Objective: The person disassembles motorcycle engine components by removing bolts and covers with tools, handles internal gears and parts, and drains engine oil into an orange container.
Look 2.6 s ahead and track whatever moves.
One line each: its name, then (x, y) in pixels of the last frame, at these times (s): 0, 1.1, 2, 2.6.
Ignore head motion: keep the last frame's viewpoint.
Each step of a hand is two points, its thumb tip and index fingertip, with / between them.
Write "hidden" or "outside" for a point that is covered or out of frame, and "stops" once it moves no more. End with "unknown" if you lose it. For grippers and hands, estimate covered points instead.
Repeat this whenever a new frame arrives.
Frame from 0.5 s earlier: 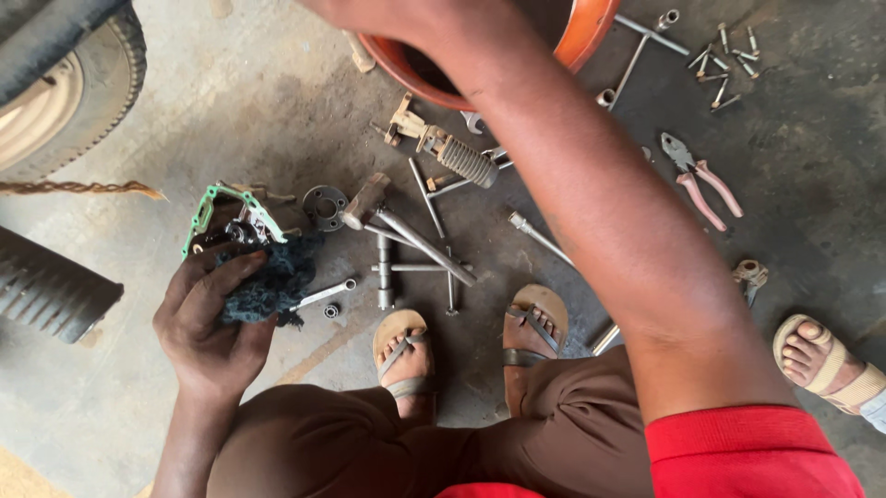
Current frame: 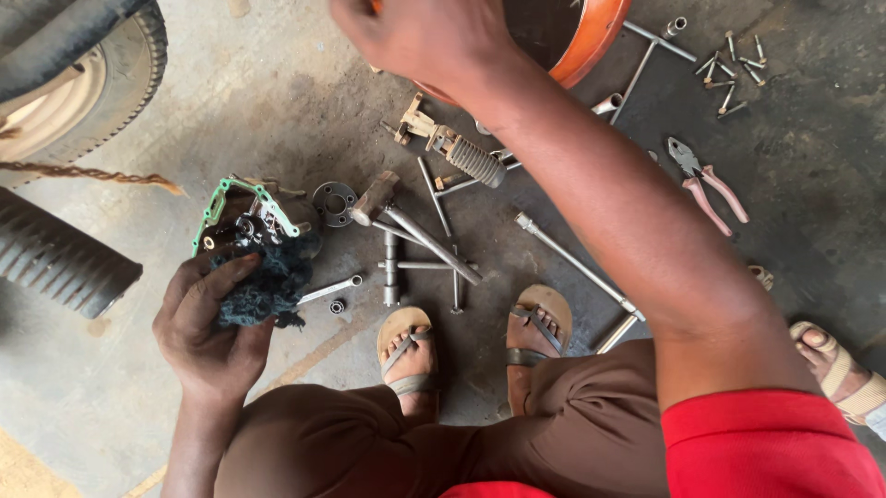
dark blue rag: (267, 282) (269, 319) (510, 331) (541, 214)
left hand: (265, 297)/(246, 262) (308, 302)/(269, 295) (516, 342)/(536, 293) (565, 220)/(566, 170)
right hand: outside/(377, 25) (498, 167)/(486, 145) outside (675, 480)/(675, 464)

